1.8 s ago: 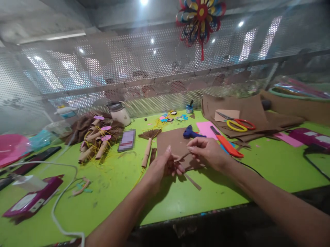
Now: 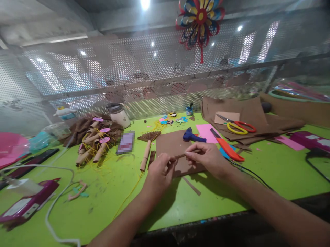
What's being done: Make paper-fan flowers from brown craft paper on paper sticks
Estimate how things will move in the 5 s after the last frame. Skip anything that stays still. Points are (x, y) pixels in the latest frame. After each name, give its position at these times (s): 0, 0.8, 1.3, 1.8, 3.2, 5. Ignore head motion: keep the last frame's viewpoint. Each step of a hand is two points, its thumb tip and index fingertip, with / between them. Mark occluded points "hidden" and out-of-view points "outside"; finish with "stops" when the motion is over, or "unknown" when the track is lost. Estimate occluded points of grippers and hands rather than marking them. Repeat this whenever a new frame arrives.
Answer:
left hand: (177, 162)/(177, 166) (177, 159)/(173, 161) (174, 158)/(169, 161) (172, 157)/(169, 159) (172, 159)/(173, 159) (172, 157)/(170, 160)

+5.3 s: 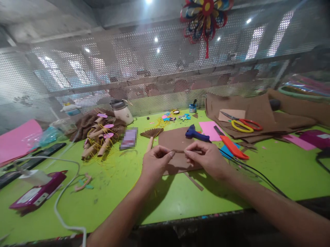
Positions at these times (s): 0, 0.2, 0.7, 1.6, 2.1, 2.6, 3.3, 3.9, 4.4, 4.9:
pleated brown paper piece: (178, 152) (178, 152) (179, 152) (180, 156) (181, 156) (182, 158) (182, 153) (182, 156) (182, 158) (181, 153)
right hand: (184, 154)/(188, 156) (184, 153)/(188, 155) (185, 154)/(188, 156) (185, 154)/(187, 153) (186, 152)/(187, 152) (184, 155)/(185, 155) (188, 150)/(189, 151) (188, 150)/(186, 147) (186, 153)/(189, 156) (186, 153)/(188, 153)

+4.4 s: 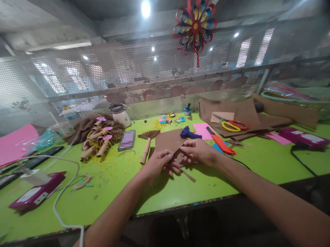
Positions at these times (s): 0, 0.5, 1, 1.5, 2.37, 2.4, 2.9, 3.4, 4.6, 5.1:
pleated brown paper piece: (176, 154) (175, 149) (180, 147) (180, 146) (174, 155) (174, 154) (181, 145) (180, 145) (175, 150) (175, 151)
left hand: (176, 155)/(176, 160) (174, 151)/(175, 155) (181, 153)/(177, 151) (188, 156)/(180, 155) (177, 152)/(175, 155) (177, 152)/(175, 155) (181, 151)/(182, 156) (180, 148)/(177, 155) (170, 145)/(172, 143) (169, 145)/(170, 145)
right hand: (180, 150)/(183, 152) (180, 148)/(181, 150) (183, 143)/(182, 140) (178, 149)/(181, 152) (181, 153)/(175, 154) (181, 152)/(175, 151) (178, 148)/(181, 153) (179, 151)/(177, 150) (179, 158)/(180, 160) (178, 159)/(178, 159)

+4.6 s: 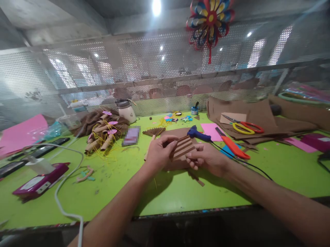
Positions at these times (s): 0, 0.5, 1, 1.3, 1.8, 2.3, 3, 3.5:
pleated brown paper piece: (183, 149) (182, 150) (186, 150) (185, 152) (184, 152) (189, 156) (184, 151) (186, 142)
left hand: (176, 143)/(179, 140) (176, 142)/(176, 142) (180, 144)/(182, 142) (180, 146)/(179, 152) (178, 141)/(178, 148) (184, 145)/(184, 150) (179, 144)/(180, 147) (182, 144)/(180, 155)
right hand: (186, 158)/(188, 159) (185, 158)/(185, 158) (183, 157)/(184, 157) (181, 161)/(183, 160) (182, 162)/(183, 163) (188, 145)/(191, 146) (195, 135)/(194, 143) (191, 142)/(195, 146)

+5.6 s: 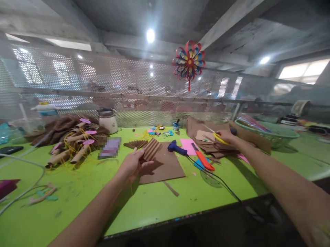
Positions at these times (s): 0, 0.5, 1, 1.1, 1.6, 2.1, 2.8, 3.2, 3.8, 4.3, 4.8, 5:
pleated brown paper piece: (151, 150) (142, 139) (147, 141) (147, 140) (146, 141) (146, 141) (145, 141) (144, 140) (151, 144) stops
scissors with yellow and red handles: (219, 137) (201, 148) (167, 170) (167, 170) (167, 171) (168, 172) (168, 171) (167, 172) (168, 169) stops
left hand: (145, 149)/(148, 147) (135, 143)/(140, 141) (139, 145)/(146, 144) (139, 145)/(145, 144) (138, 145)/(144, 144) (137, 144)/(144, 144) (138, 143)/(143, 143) (139, 143)/(143, 145) (145, 145)/(151, 148) stops

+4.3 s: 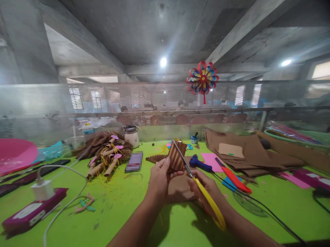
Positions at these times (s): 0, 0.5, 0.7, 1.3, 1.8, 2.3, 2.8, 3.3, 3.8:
pleated brown paper piece: (177, 156) (177, 156) (178, 156) (180, 158) (177, 166) (180, 174) (181, 170) (187, 174) (189, 167)
scissors with yellow and red handles: (199, 185) (198, 184) (199, 184) (200, 182) (200, 172) (216, 185) (230, 184) stops
left hand: (173, 158)/(177, 161) (174, 158)/(178, 161) (173, 158)/(178, 161) (177, 160)/(182, 163) (177, 165)/(177, 169) (178, 170)/(178, 174) (179, 170)/(177, 174) (188, 171)/(188, 181) (192, 175)/(195, 182)
right hand: (188, 179)/(185, 179) (187, 180)/(187, 182) (187, 180)/(188, 182) (189, 177)/(189, 177) (198, 172)/(198, 170) (213, 181)/(215, 176) (186, 179)/(185, 174) (190, 175)/(190, 173) (191, 174)/(190, 172)

